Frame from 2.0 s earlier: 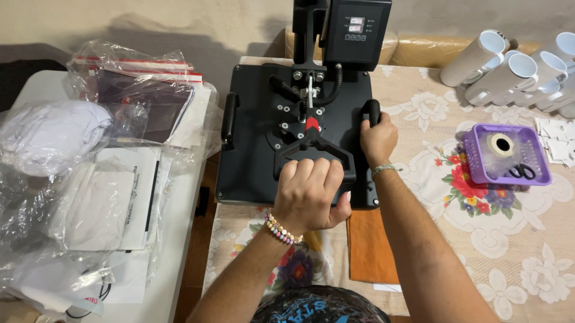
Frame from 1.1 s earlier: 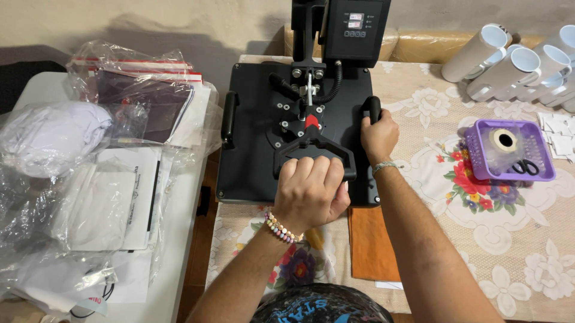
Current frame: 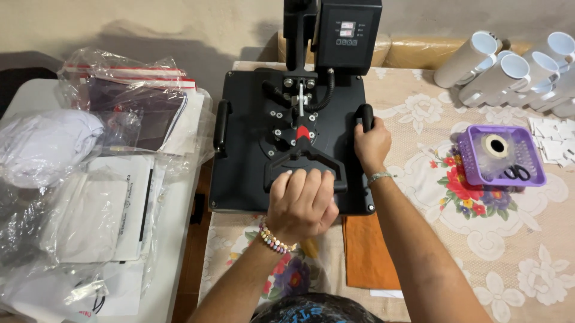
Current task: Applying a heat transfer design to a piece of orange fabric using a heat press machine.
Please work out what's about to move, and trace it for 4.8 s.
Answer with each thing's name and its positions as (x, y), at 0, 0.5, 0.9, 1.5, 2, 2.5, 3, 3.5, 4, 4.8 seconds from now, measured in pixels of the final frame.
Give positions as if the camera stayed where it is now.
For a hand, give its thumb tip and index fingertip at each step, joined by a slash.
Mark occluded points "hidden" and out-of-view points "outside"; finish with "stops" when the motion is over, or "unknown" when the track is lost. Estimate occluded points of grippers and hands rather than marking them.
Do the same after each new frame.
black heat press upper platen: (291, 140) (295, 124) (298, 119) (303, 125) (303, 127) (295, 136) (289, 141) (327, 135) (366, 102) (375, 82)
black and red press lever handle: (305, 177) (312, 160) (318, 104) outside outside outside outside outside hidden hidden
left hand: (332, 202)/(331, 175) (351, 182)/(339, 155) (371, 100)/(349, 89) outside outside (221, 85)/(211, 80) (211, 106)/(207, 102) (256, 127)/(250, 120) (327, 126)/(308, 121) (374, 107)/(359, 116)
right hand: (361, 125)/(370, 121) (358, 126)/(368, 120) (359, 125)/(370, 118) (360, 122)/(373, 115) (361, 123)/(374, 116) (357, 123)/(373, 115) (352, 119)/(368, 111) (457, 207)/(469, 207) (371, 225)/(368, 228) (359, 212)/(361, 216)

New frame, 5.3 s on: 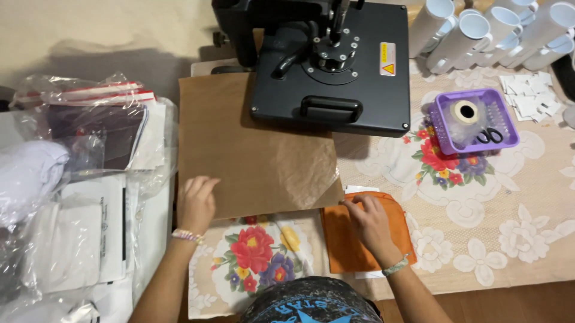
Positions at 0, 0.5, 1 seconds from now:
brown protective sheet: (258, 146) (250, 156) (278, 187)
left hand: (207, 193)/(219, 181) (182, 236)/(184, 216) (186, 232)/(189, 220)
right hand: (350, 209)/(344, 204) (351, 202)/(349, 201) (383, 233)/(380, 237)

